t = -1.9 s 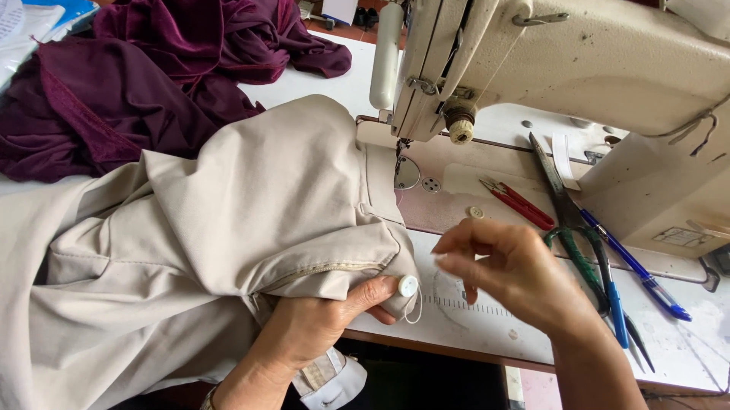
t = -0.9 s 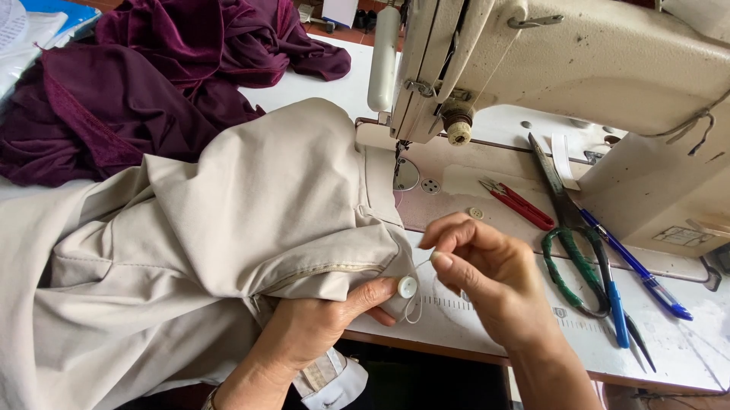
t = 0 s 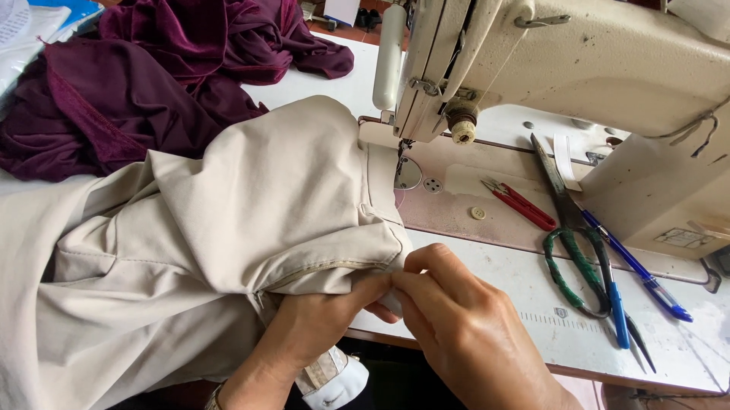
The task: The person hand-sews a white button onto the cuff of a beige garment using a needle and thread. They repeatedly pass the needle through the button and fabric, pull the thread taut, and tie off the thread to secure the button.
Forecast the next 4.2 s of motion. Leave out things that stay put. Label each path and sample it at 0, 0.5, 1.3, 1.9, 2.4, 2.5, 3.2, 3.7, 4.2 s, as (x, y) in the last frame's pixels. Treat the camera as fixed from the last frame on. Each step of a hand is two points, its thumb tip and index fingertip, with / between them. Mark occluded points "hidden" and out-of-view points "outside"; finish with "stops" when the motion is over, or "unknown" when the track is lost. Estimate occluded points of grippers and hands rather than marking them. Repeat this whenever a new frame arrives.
hand sewing needle with thread: hidden hidden (413, 252) (564, 218) (503, 264) (492, 266) (425, 279) stops
left hand: (392, 289)/(395, 278) (406, 294)/(394, 272) (408, 280)/(415, 282) (405, 290)/(406, 300) (403, 280)/(408, 273) (399, 275)/(405, 263) (393, 266)/(396, 261) (393, 267)/(395, 269) (400, 276)/(406, 260)
right hand: (394, 292)/(393, 288) (406, 284)/(410, 291) (418, 248)/(426, 257) (606, 173)/(620, 172) (540, 202)/(540, 210) (483, 248)/(486, 254) (432, 301)/(434, 309) (430, 303)/(434, 306) (428, 297)/(431, 304)

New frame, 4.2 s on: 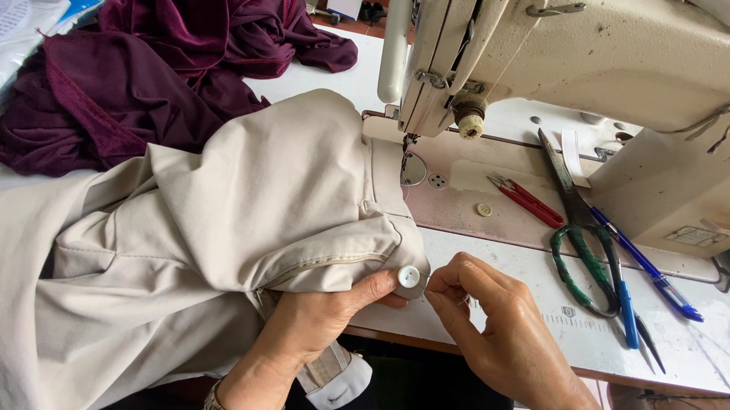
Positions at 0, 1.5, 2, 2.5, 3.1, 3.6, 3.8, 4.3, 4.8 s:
beige trousers: (217, 244) (218, 246) (218, 245) (218, 248) (216, 247) (233, 228) stops
white button: (408, 277) hidden (413, 288) (414, 286) (414, 284) (425, 257) stops
hand sewing needle with thread: (425, 279) hidden (408, 275) (433, 263) (474, 245) (568, 209) (568, 218) (409, 208) (403, 214)
red thread snips: (528, 200) (528, 200) (528, 200) (528, 200) (528, 200) (528, 200) (528, 200) (517, 190) (522, 188)
left hand: (404, 273)/(410, 257) (408, 273)/(394, 285) (404, 280)/(411, 265) (407, 286)/(408, 276) (402, 283)/(401, 287) (439, 374)/(430, 375) (460, 302)/(450, 260) (416, 201)/(418, 209) (414, 206)/(416, 213)
right hand: (432, 295)/(435, 302) (386, 289)/(388, 288) (415, 277)/(421, 278) (398, 278)/(412, 282) (508, 182)/(506, 213) (633, 163)/(629, 184) (630, 179)/(624, 194) (534, 221)/(521, 185) (541, 209)/(501, 178)

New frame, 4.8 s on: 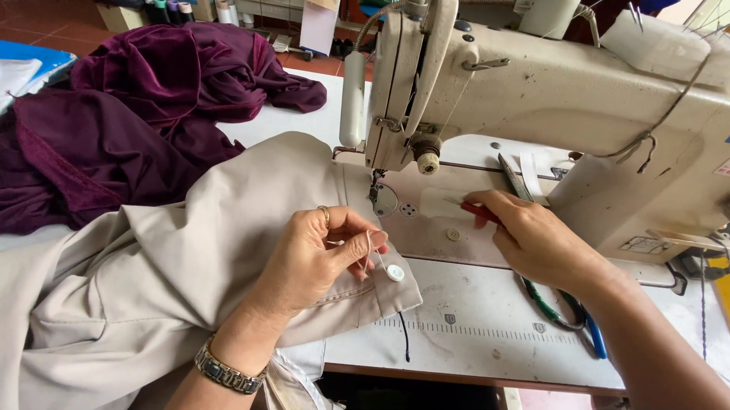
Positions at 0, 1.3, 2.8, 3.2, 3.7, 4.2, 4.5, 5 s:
hand sewing needle with thread: (372, 247) (373, 266) (507, 355) (518, 383) (519, 377) (496, 375) (490, 368) (490, 376)
red thread snips: (484, 212) (428, 271) (520, 241) stops
left hand: (381, 239)/(384, 245) (390, 255)/(386, 265) (519, 373)/(534, 389) (517, 403)/(518, 379) (533, 400)/(535, 381) (499, 396)/(488, 405) (493, 387)/(487, 392) (482, 387)/(487, 385)
right hand: (503, 230)/(464, 203) (414, 280)/(398, 275) (517, 339)/(511, 360) (544, 329)/(531, 337) (539, 348)/(534, 372) (557, 307)/(549, 296) (534, 343)/(533, 329) (500, 373)/(499, 365)

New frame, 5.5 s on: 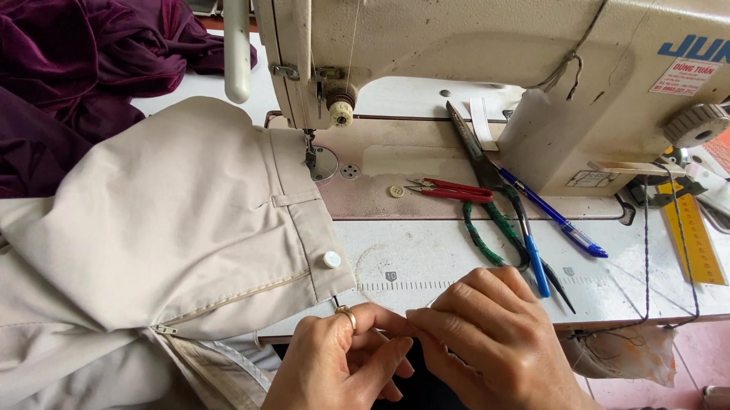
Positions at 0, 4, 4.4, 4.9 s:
right hand: (412, 327)/(414, 320) (712, 302)/(705, 300) (459, 193)/(459, 194) (335, 152)/(332, 148)

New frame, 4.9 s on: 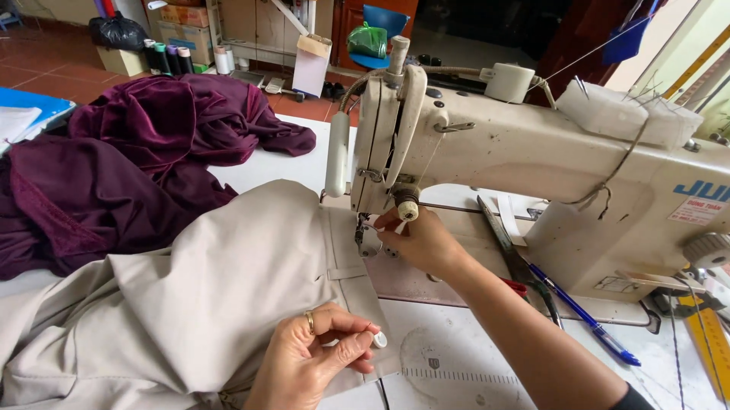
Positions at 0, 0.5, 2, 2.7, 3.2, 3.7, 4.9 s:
long white machine thread: hidden hidden (377, 245) (404, 247) (466, 257) hidden (537, 217)
left hand: (372, 339)/(376, 337) (371, 338)/(379, 336) (373, 339)/(379, 338) (377, 346)/(379, 337) (375, 339)/(379, 334) (380, 314)/(396, 304) (460, 184)/(454, 189)
right hand: (382, 233)/(378, 228) (396, 251)/(390, 254) (388, 247)/(387, 248) (414, 256)/(414, 260) (498, 260)/(492, 270) outside (635, 268)/(612, 255)

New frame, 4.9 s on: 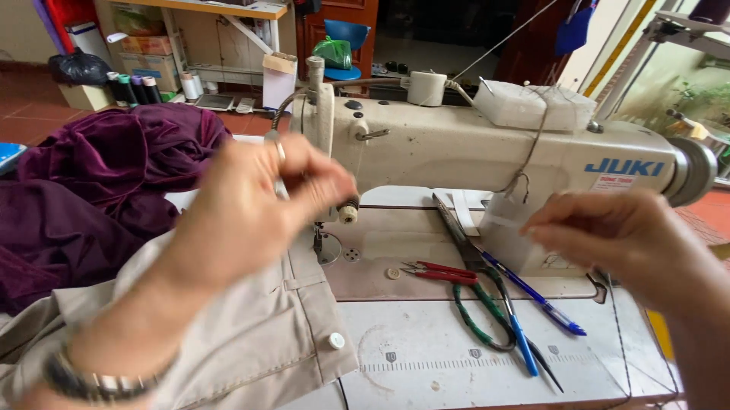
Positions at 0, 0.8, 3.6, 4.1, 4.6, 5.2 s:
long white machine thread: (445, 211) (516, 118) (509, 299) (512, 307) (526, 353) (404, 320)
left hand: (355, 191)/(352, 196) (403, 82)/(394, 90) (451, 288)/(447, 293) (443, 292)/(439, 299) (456, 311)/(445, 322) (401, 313)/(395, 327)
right hand: (547, 246)/(528, 237) (708, 157)/(702, 156) unknown

